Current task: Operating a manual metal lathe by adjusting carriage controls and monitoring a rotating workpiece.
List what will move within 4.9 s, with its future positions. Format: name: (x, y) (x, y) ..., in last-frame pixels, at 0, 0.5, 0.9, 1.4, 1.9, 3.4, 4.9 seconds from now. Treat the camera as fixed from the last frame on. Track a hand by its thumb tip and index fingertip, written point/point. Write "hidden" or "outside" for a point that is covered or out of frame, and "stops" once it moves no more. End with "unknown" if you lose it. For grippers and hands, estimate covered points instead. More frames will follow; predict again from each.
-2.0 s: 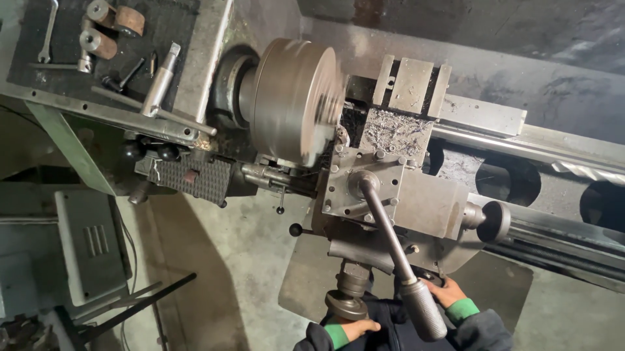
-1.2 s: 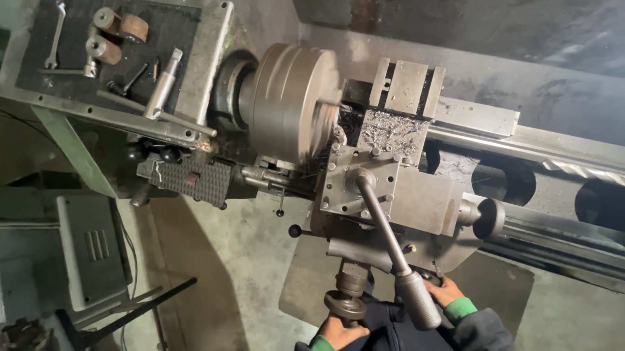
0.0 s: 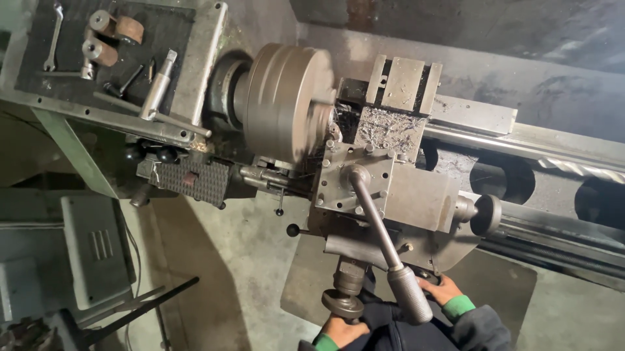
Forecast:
left hand: (366, 327)/(359, 314) (357, 317)/(357, 313) (337, 312)/(333, 314) (344, 324)/(335, 315) outside/(356, 334) (365, 332)/(357, 316) (353, 337)/(353, 320)

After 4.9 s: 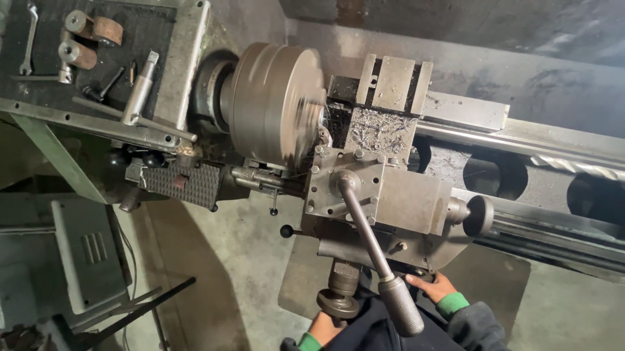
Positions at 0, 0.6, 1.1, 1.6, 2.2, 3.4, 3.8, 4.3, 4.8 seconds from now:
left hand: (347, 331)/(347, 314) (329, 303)/(325, 305) unknown
right hand: (409, 277)/(414, 276) (409, 277)/(416, 275) (408, 276)/(415, 275) (410, 275)/(417, 275) (409, 277)/(417, 271) (418, 277)/(424, 270) (417, 274)/(420, 266) (417, 273)/(425, 265) (381, 314)/(380, 294)

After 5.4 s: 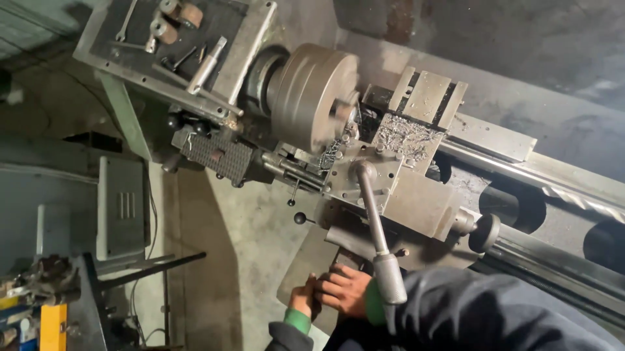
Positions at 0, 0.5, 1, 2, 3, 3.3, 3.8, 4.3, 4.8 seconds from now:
metal cross-slide handwheel: (334, 291) (329, 297) (328, 294) (328, 295) (319, 297) (321, 290) (329, 296) (331, 279) (338, 282)
dark carriage handwheel: (412, 268) (412, 268) (412, 268) (412, 268) (412, 268) (412, 268) (412, 268) (412, 268) (424, 282)
left hand: (310, 274)/(320, 293) (345, 299)/(313, 286) (326, 302)/(325, 305) (344, 302)/(307, 290) (322, 298)/(306, 275) (310, 268)/(309, 284) (342, 298)/(314, 284) (341, 302)/(331, 287) (322, 263)/(336, 276)
right hand: (330, 299)/(318, 294) (315, 286)/(305, 278) (309, 296)/(301, 285) (300, 298)/(292, 270) (310, 297)/(303, 288) (315, 293)/(311, 288) (297, 295)/(285, 289) (327, 323)/(296, 300) (422, 298)/(427, 281)

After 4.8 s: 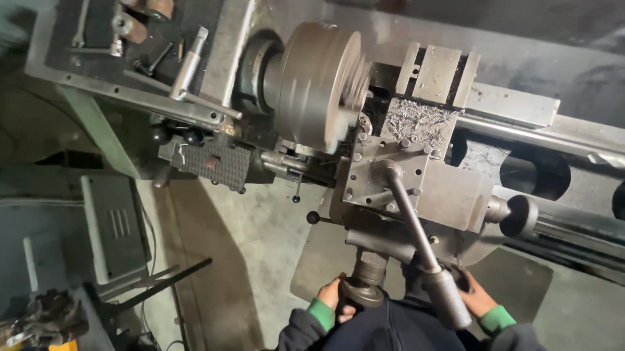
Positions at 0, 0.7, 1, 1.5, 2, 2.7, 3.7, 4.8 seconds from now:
metal cross-slide handwheel: (361, 292) (371, 292) (374, 294) (372, 295) (368, 284) (366, 279) (367, 279) (372, 285)
dark carriage handwheel: (448, 276) (440, 265) (445, 266) (445, 271) (441, 267) (442, 267) (443, 266) (448, 262)
left hand: (340, 274)/(358, 286) (348, 272)/(365, 261) (353, 285)/(363, 275) (399, 313)/(404, 310) (363, 291)/(385, 278) (355, 287)/(378, 262) (376, 290)/(361, 257) (354, 266)/(363, 285)
right hand: (448, 292)/(450, 272) (423, 268)/(438, 263) (426, 267)/(468, 262) (445, 272)/(465, 265) (437, 266)/(438, 251) (436, 267)/(444, 255) (439, 268)/(446, 253) (433, 261)/(455, 262)

